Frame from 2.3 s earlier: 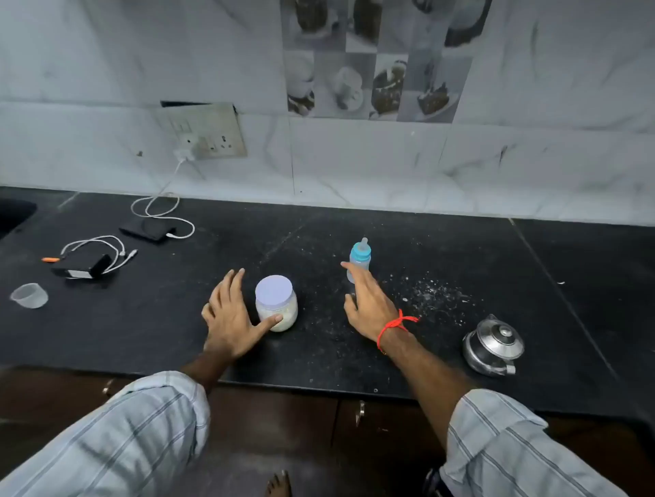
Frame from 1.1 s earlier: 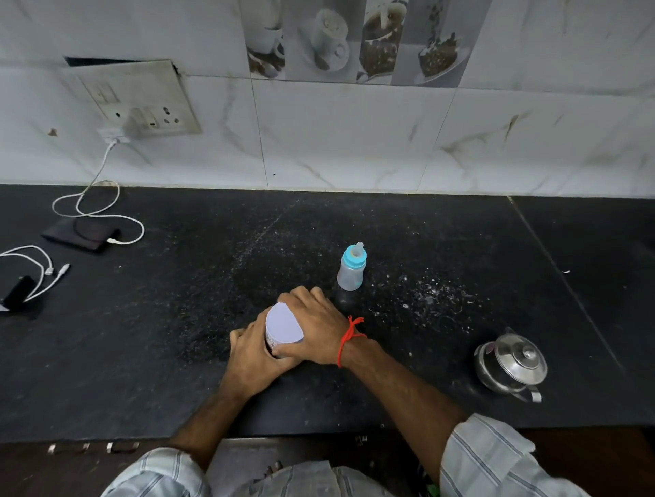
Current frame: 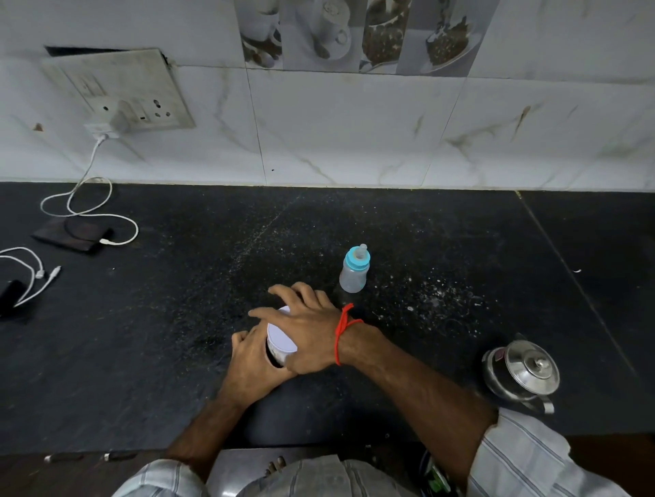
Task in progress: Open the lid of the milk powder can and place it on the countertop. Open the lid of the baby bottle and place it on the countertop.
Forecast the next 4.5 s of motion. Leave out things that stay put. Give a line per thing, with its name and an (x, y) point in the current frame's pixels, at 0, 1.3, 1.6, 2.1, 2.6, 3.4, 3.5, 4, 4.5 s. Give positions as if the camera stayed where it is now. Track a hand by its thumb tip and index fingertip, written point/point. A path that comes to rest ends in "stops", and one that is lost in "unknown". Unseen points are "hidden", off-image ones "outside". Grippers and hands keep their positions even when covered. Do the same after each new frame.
round lavender jar lid: (283, 331) (279, 328) (328, 314) (341, 355) stops
blue bottle cap with clear nipple: (358, 257) (358, 257) (358, 257) (358, 257) (358, 257) (370, 268) (370, 269) (391, 251) (396, 304)
translucent baby bottle: (353, 277) (353, 277) (353, 277) (353, 277) (353, 277) (364, 288) (364, 289) (364, 280) (365, 281)
left hand: (305, 362)/(288, 322) (311, 364)/(286, 322) (307, 362)/(281, 312) (302, 360)/(271, 308) (268, 347)/(228, 286) (378, 288)/(361, 267) (377, 288)/(363, 267) (381, 290)/(357, 265) (356, 319)/(341, 269)
right hand: (285, 361)/(256, 307) (313, 353)/(294, 331) (326, 341)/(329, 304) (341, 383)/(351, 358) (343, 263)/(363, 238) (354, 279)/(364, 261) (358, 279)/(363, 259) (385, 260)/(381, 235) (396, 312)/(402, 309)

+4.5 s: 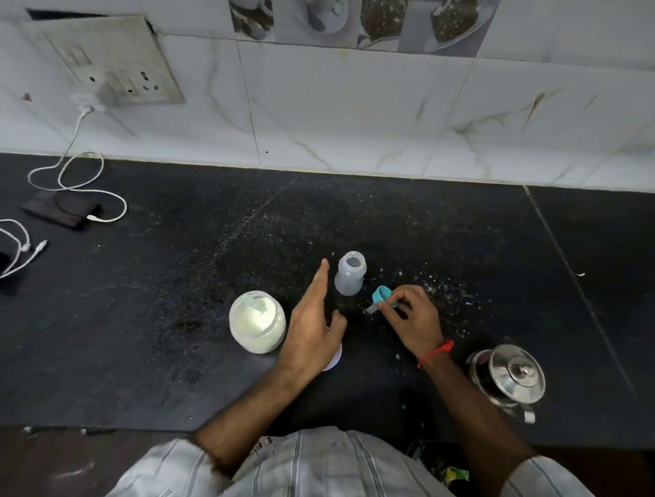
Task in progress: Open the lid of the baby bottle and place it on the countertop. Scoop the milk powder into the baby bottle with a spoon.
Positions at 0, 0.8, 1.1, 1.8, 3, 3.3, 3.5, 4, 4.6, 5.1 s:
small pale blue measuring scoop: (256, 304) hidden hidden (255, 312) (262, 307) (266, 303) (267, 302) (270, 296) (384, 238) (372, 248)
left hand: (334, 312)/(322, 259) (277, 352)/(223, 299) (277, 338)/(242, 296) stops
right hand: (381, 307)/(387, 304) (245, 313)/(246, 297) (252, 298)/(246, 292) (249, 304)/(239, 299) (275, 281)/(277, 289) (284, 282)/(281, 291) (286, 284)/(282, 292) (290, 278)/(286, 285) (409, 234)/(405, 240) (397, 238)/(393, 243)

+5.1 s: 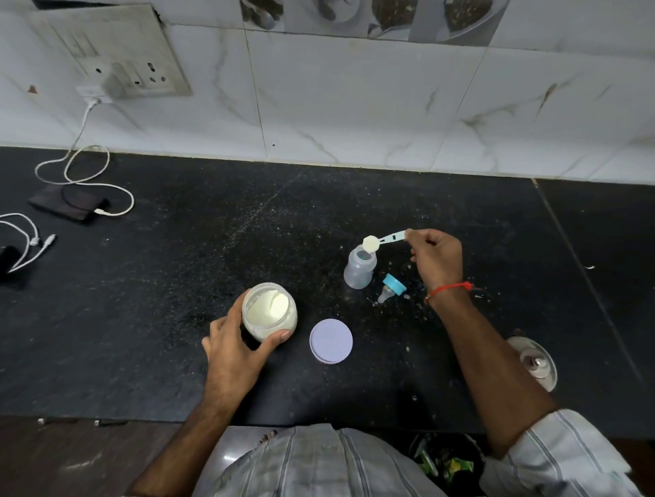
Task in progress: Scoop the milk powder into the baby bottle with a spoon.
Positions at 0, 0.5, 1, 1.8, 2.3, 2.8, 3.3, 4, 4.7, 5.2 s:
small pale blue measuring scoop: (383, 241) (376, 242) (374, 245) (372, 248) (371, 247) (371, 247) (372, 246) (334, 251) (275, 307) (276, 306)
right hand: (408, 230)/(404, 236) (395, 231)/(396, 236) (389, 242)/(390, 240) (385, 255)/(384, 248) (384, 254)/(384, 248) (385, 253)/(384, 248) (388, 251)/(387, 246) (363, 249)/(358, 258) (276, 299)/(289, 293) (336, 283)/(343, 289)

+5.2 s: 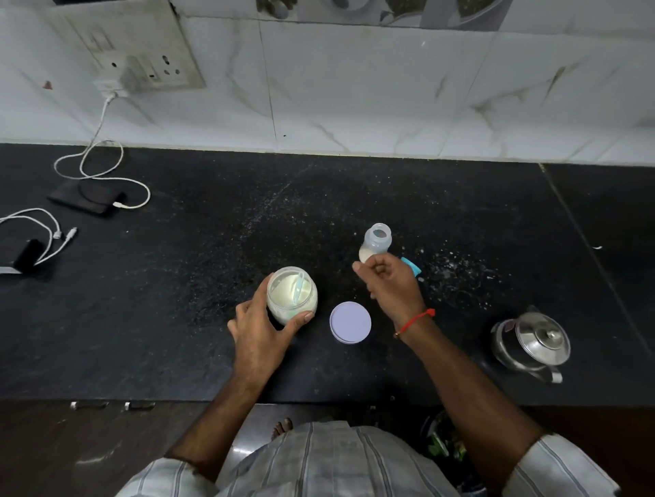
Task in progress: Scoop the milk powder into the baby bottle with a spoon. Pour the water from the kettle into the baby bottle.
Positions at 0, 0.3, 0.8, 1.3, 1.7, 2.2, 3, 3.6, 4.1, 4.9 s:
small steel kettle with lid: (531, 343) (531, 343) (531, 343) (531, 343) (529, 338) (478, 252) (434, 235) (439, 231) stops
left hand: (310, 313)/(275, 273) (316, 324)/(249, 278) (408, 322)/(404, 310) (411, 269)/(367, 249) (402, 252)/(374, 229) (399, 249)/(388, 222) (399, 249)/(383, 222) stops
right hand: (355, 265)/(363, 271) (456, 279)/(443, 289) (565, 363)/(596, 375) (526, 366)/(552, 370) (539, 366)/(537, 369) (501, 264)/(499, 277) (450, 230)/(457, 242) (450, 221)/(457, 230) (447, 217)/(451, 228) (445, 213)/(449, 224)

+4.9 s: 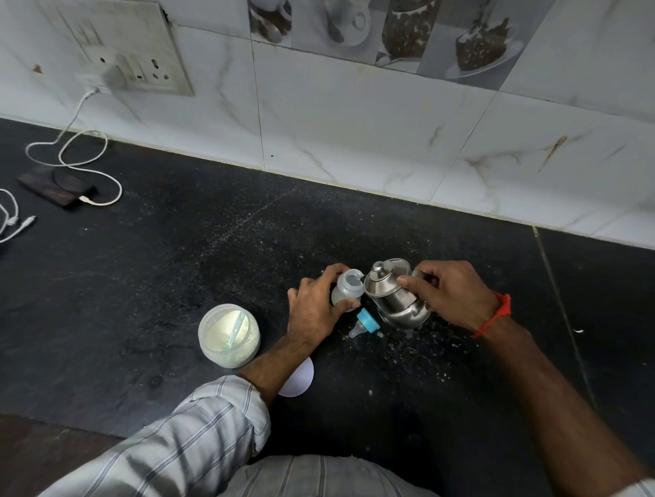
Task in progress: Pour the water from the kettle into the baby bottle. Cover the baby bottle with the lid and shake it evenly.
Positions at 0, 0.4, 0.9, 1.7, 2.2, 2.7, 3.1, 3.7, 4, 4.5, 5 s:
blue bottle cap with clear nipple: (365, 322) (365, 322) (365, 322) (365, 322) (365, 322) (365, 322) (365, 322) (383, 311) (363, 269) (354, 278) (354, 278)
small steel kettle with lid: (397, 293) (398, 290) (398, 288) (398, 288) (413, 322) (456, 377) (456, 371) stops
right hand: (402, 279)/(409, 288) (397, 276)/(414, 287) (391, 272)/(413, 283) (395, 273)/(413, 286) (435, 330)/(430, 345) (478, 399)/(462, 405) (466, 382)/(477, 379) (370, 309)/(372, 305) (366, 269)/(371, 258) (346, 288)/(355, 265) (344, 289)/(356, 268)

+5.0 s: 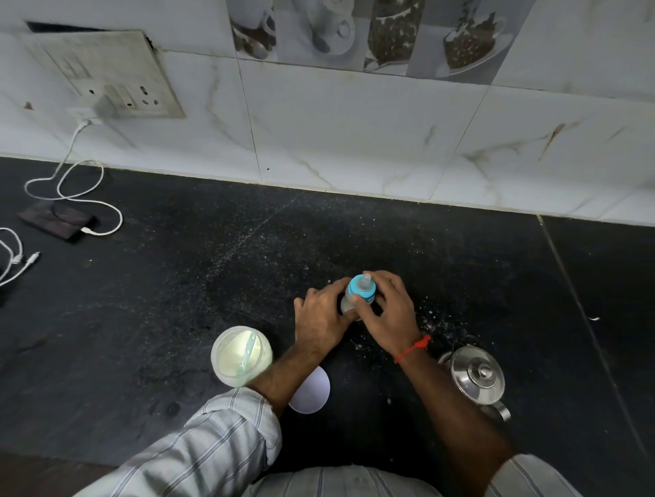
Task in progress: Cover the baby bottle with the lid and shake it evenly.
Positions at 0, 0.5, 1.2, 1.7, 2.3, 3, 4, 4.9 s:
blue bottle cap with clear nipple: (361, 287) (361, 287) (362, 287) (362, 286) (362, 279) (450, 244) (527, 246) (493, 240)
translucent baby bottle: (353, 302) (357, 303) (355, 303) (354, 304) (356, 301) (405, 271) (461, 278) (438, 284)
left hand: (360, 305)/(349, 274) (362, 309)/(349, 273) (362, 306)/(349, 273) (357, 305)/(346, 275) (361, 304)/(344, 278) (356, 315)/(325, 267) (352, 373)/(364, 357) (358, 360)/(369, 343)
right hand: (353, 299)/(363, 276) (383, 306)/(382, 292) (356, 302)/(366, 275) (345, 298)/(360, 278) (353, 290)/(365, 297) (450, 233)/(434, 232) (512, 246)/(487, 230) (487, 235)/(470, 223)

